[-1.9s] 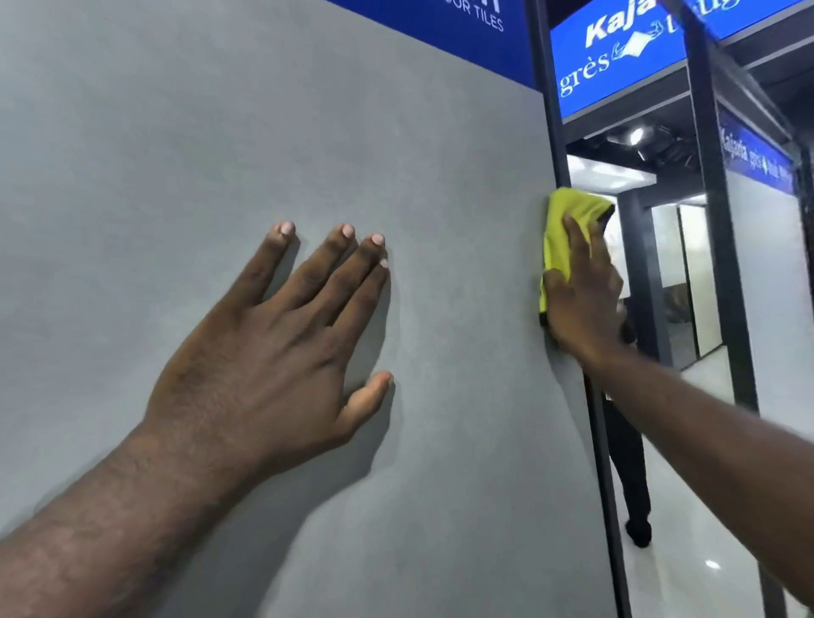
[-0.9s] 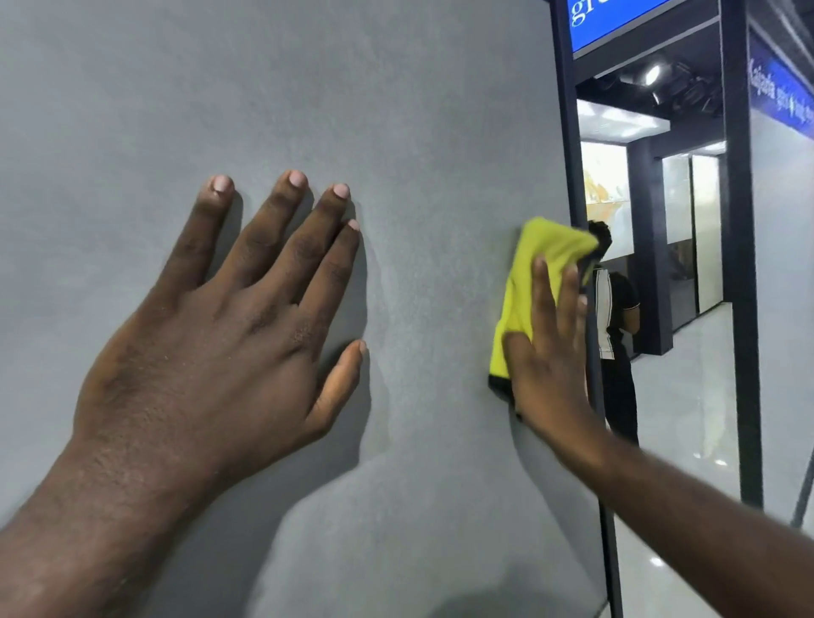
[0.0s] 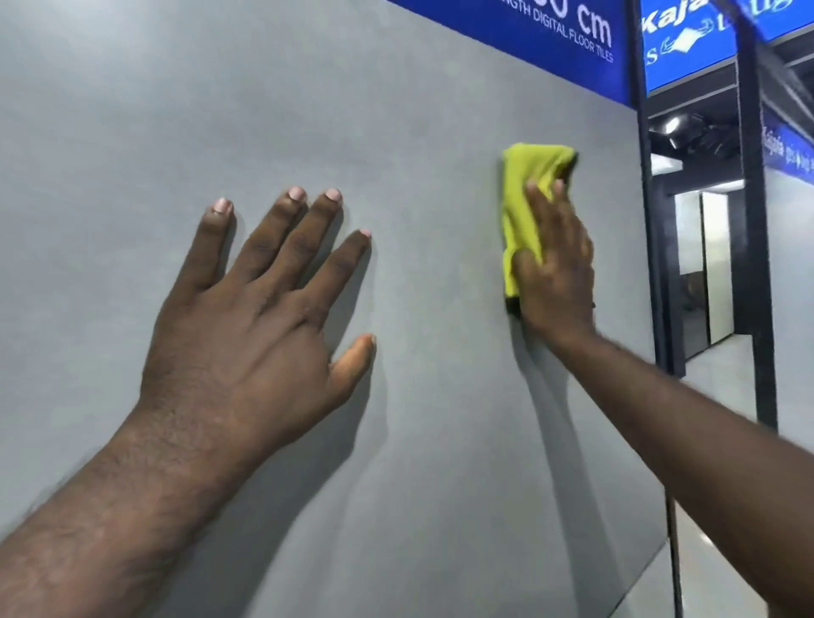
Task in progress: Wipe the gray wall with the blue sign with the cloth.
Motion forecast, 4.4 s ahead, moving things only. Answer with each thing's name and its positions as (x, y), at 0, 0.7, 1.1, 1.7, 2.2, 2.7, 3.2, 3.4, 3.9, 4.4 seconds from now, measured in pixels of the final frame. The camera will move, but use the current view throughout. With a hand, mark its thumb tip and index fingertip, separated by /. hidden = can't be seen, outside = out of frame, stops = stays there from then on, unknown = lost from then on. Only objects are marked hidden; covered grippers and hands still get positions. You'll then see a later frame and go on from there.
yellow cloth with black trim: (537, 223) (527, 353) (468, 237) (294, 331) (39, 458) outside hidden hidden hidden hidden
left hand: (359, 335)/(342, 234) (334, 377)/(316, 265) (233, 403)/(221, 279) outside outside unknown
right hand: (525, 247)/(534, 182) (508, 379)/(532, 320) (405, 293)/(418, 209) (244, 400)/(299, 317) (11, 549)/(19, 418) outside unknown

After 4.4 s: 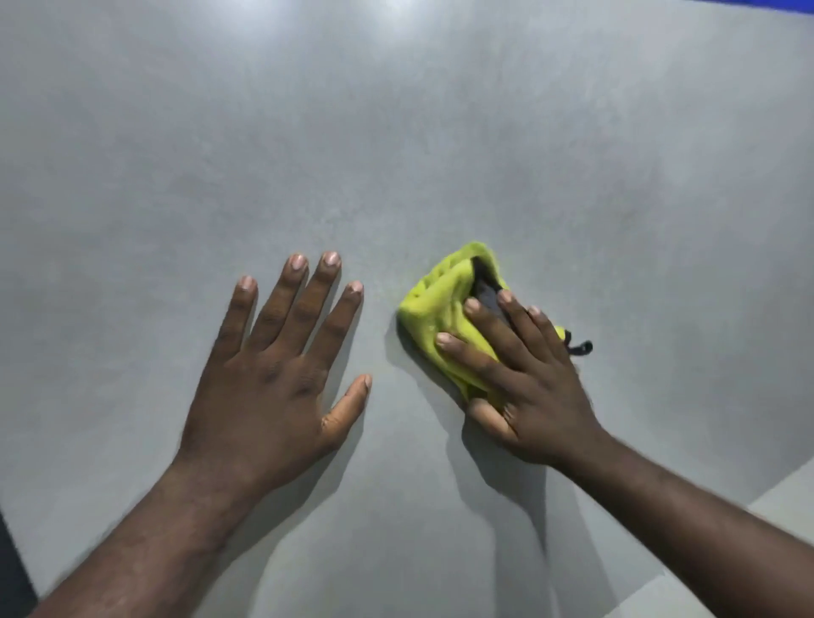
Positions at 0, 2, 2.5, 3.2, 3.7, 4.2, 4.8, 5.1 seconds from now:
yellow cloth with black trim: (464, 319) (139, 539) (152, 587) (25, 499) (134, 471) (367, 373) (443, 371) (372, 305)
left hand: (351, 371)/(342, 279) outside/(17, 475) unknown
right hand: (473, 387)/(453, 324) outside/(110, 537) outside/(124, 581) (2, 529)/(22, 441) (111, 521)/(117, 436) (345, 427)/(354, 355) (422, 420)/(427, 352) (396, 372)/(379, 301)

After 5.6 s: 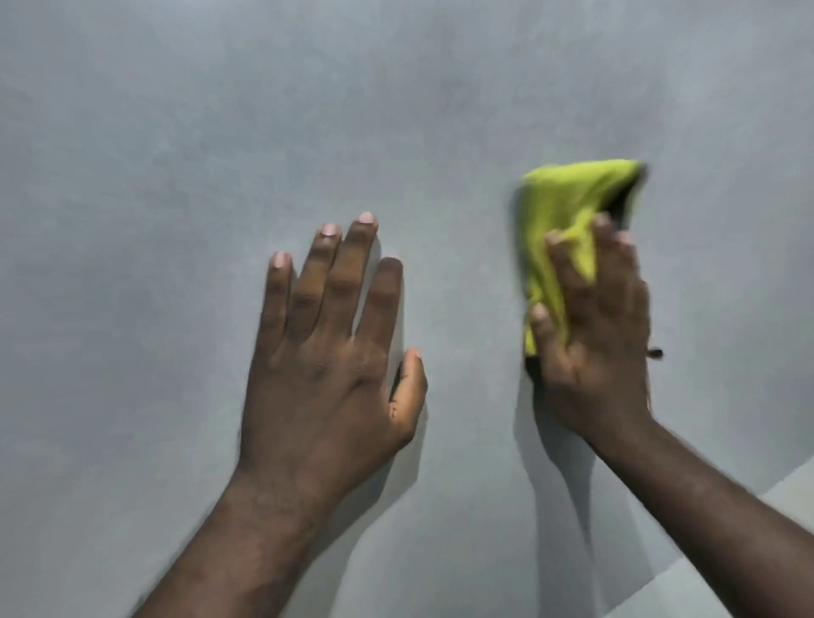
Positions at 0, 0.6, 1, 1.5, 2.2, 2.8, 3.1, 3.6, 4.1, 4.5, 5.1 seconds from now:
yellow cloth with black trim: (575, 255) (541, 238) (540, 129) (749, 198) outside outside outside outside outside outside outside
left hand: (397, 341)/(373, 256) (480, 316)/(449, 230) (501, 296)/(469, 222) (627, 205)/(623, 140) (684, 225)/(676, 143) (758, 195)/(757, 122) outside outside outside outside outside
right hand: (537, 302)/(554, 229) (546, 298)/(524, 250) (554, 195)/(536, 135) (717, 239)/(744, 192) (793, 111)/outside (807, 247)/(812, 206) outside outside outside outside outside

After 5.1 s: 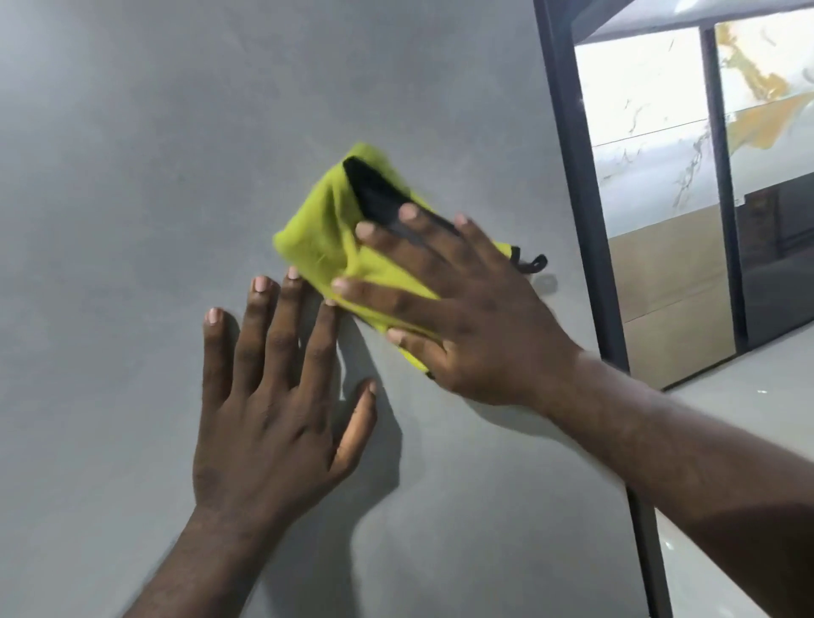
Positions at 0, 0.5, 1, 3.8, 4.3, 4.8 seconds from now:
yellow cloth with black trim: (375, 248) (555, 321) (558, 412) outside outside outside
left hand: (353, 374)/(307, 295) (392, 420)/(375, 331) (393, 426)/(378, 339) unknown
right hand: (409, 298)/(377, 241) (510, 365)/(526, 299) (505, 435)/(533, 374) outside outside outside/(589, 609)

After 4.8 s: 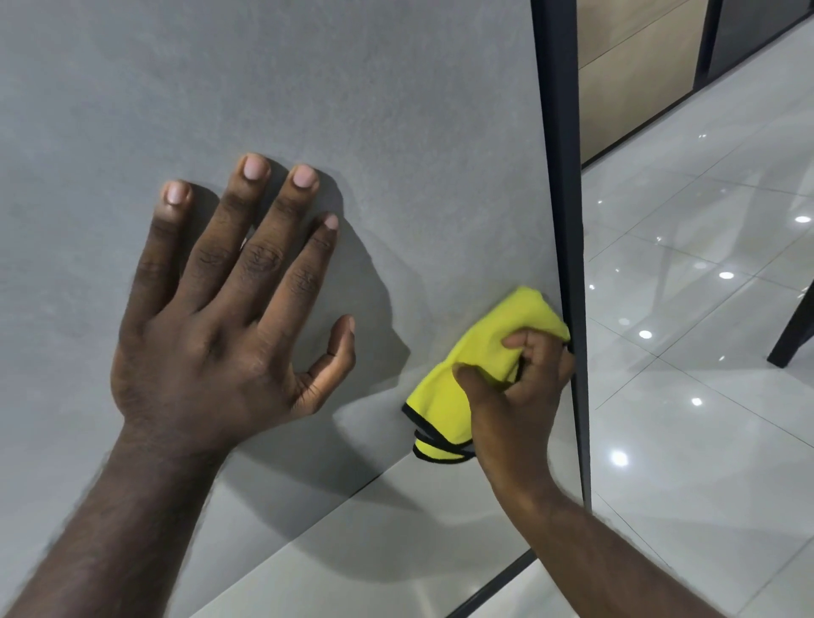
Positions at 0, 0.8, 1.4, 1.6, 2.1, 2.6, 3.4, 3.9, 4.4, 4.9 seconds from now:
yellow cloth with black trim: (483, 372) (479, 393) (183, 32) outside (287, 247) (420, 442) (409, 371) outside outside (230, 419)
left hand: (334, 317)/(299, 194) (330, 299)/(300, 212) outside outside outside (156, 446)/(140, 318) (127, 439)/(119, 330) outside outside outside
right hand: (455, 367)/(500, 344) (455, 368)/(500, 341) (167, 83)/outside (2, 156)/outside (275, 264)/(299, 178) (403, 415)/(470, 387) (379, 376)/(451, 313) outside outside (184, 427)/(246, 341)

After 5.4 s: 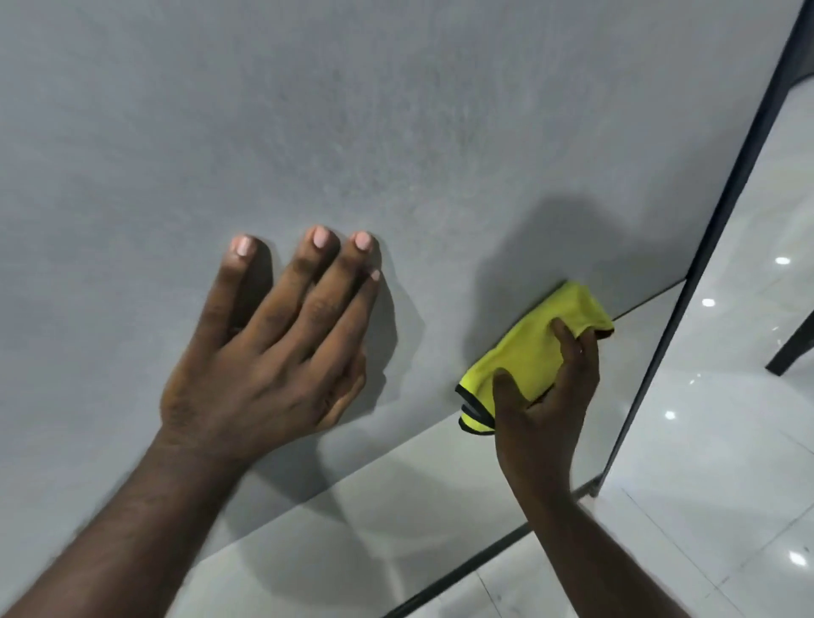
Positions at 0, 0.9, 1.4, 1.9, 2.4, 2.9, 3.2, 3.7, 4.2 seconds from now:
yellow cloth with black trim: (532, 354) (292, 171) (119, 31) (407, 249) (409, 402) (410, 410) (244, 288) outside (323, 505)
left hand: (346, 331)/(347, 254) outside outside (27, 328)/outside (201, 373)/(181, 292) (183, 382)/(163, 296) outside outside (45, 506)/outside
right hand: (512, 380)/(565, 334) (297, 259)/(248, 79) (190, 156)/outside (359, 250)/(442, 142) (400, 431)/(435, 378) (389, 417)/(431, 374) (182, 285)/(201, 172) (5, 397)/outside (317, 487)/(353, 459)

